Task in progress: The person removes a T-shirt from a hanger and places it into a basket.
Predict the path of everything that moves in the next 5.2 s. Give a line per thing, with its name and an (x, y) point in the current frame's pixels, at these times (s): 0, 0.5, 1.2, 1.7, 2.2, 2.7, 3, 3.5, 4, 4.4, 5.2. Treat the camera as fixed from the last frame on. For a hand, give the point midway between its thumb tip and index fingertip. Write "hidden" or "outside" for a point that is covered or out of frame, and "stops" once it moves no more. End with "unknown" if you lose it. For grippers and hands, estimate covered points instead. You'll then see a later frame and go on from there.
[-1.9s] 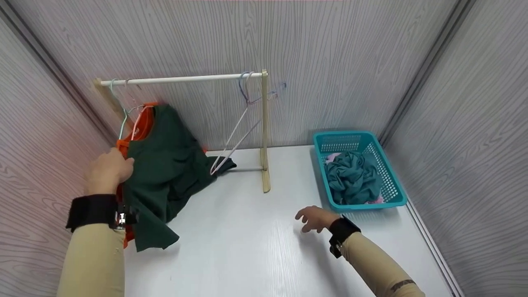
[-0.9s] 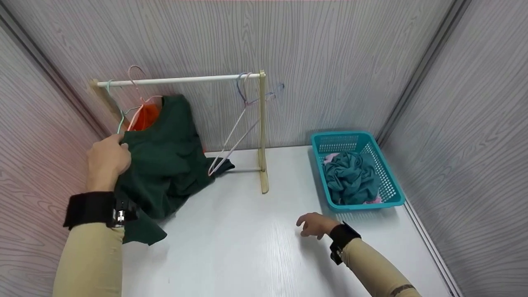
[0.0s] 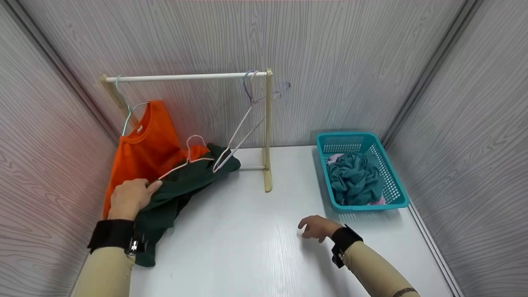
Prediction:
dark green T-shirt: (172, 198) (179, 194) (222, 202) (248, 207) (254, 211) (254, 211) (253, 211) (254, 211) (258, 212) (266, 214) (255, 220)
pink hanger: (188, 163) (194, 180) (229, 191) (266, 184) (270, 190) (250, 193) (247, 189) (259, 188) (276, 189) (275, 184) (242, 182)
left hand: (152, 184) (155, 196) (186, 198) (227, 192) (263, 190) (246, 193) (237, 192) (250, 191) (267, 189) (268, 182) (237, 176)
right hand: (298, 229) (292, 226) (291, 188) (302, 183) (302, 189) (313, 188) (322, 189) (307, 192) (266, 220) (251, 239) (285, 223)

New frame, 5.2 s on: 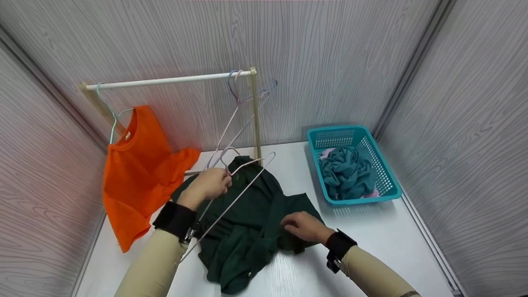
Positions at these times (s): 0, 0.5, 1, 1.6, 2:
pink hanger: (233, 183) (227, 156) (238, 124) (240, 103) (247, 104)
left hand: (227, 177) (220, 153) (230, 119) (227, 92) (235, 95)
right hand: (279, 221) (288, 218) (292, 221) (295, 223) (297, 225)

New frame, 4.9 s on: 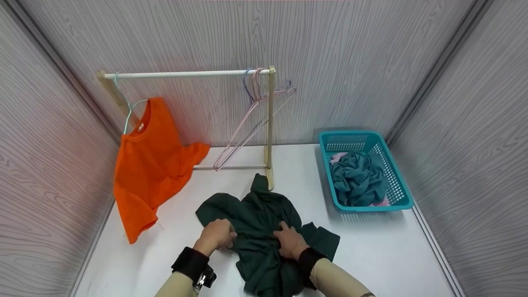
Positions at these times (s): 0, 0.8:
dark green T-shirt: (264, 233) (283, 222)
right hand: (274, 238) (295, 202)

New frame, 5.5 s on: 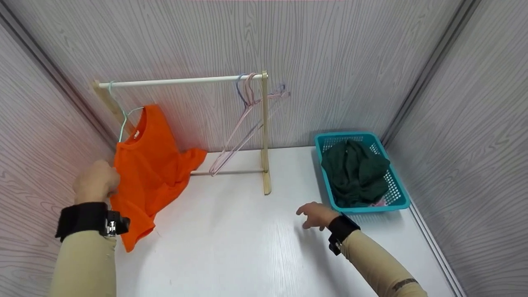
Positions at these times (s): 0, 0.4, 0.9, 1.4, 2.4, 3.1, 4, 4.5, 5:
orange T-shirt: (151, 171) (154, 170) (153, 164) (151, 166) (179, 202) (242, 201) (248, 204) (248, 202) (242, 206)
mint green hanger: (126, 117) (128, 117) (131, 109) (135, 112) (178, 195) (254, 184) (252, 187) (241, 185) (264, 179)
left hand: (115, 172) (126, 164) (118, 147) (106, 154) (136, 211) (209, 194) (246, 189) (234, 188) (256, 180)
right hand: (297, 217) (298, 220) (297, 223) (295, 225) (287, 223) (289, 191) (303, 188) (308, 188) (281, 199)

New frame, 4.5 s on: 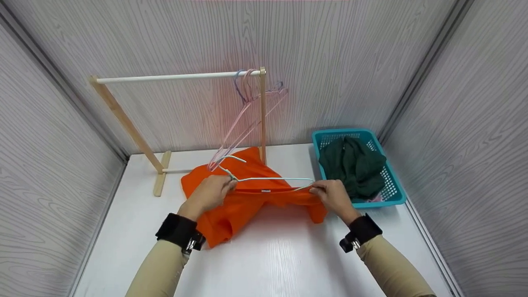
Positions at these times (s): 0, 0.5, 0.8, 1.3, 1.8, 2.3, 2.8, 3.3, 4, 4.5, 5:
orange T-shirt: (246, 198) (240, 202) (245, 201) (247, 205) (242, 209) stops
mint green hanger: (239, 181) (262, 175) (272, 172) (266, 169) (217, 189) (181, 180) (193, 125) (213, 105) (218, 112) stops
left hand: (232, 184) (254, 175) (267, 171) (260, 168) (209, 187) (174, 178) (186, 122) (206, 103) (195, 125) (158, 182) (184, 224)
right hand: (306, 184) (279, 195) (262, 209) (265, 226) (286, 221) (295, 221) (299, 219) (300, 222) (286, 223) (266, 219) (259, 236)

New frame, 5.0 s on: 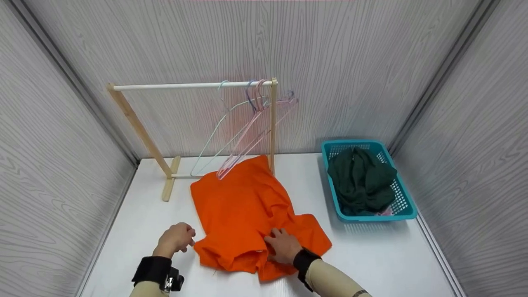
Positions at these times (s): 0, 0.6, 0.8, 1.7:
orange T-shirt: (250, 220) (272, 230) (271, 231) hidden
left hand: (191, 230) (202, 231) (206, 232) unknown
right hand: (265, 245) (292, 221) (279, 237) unknown

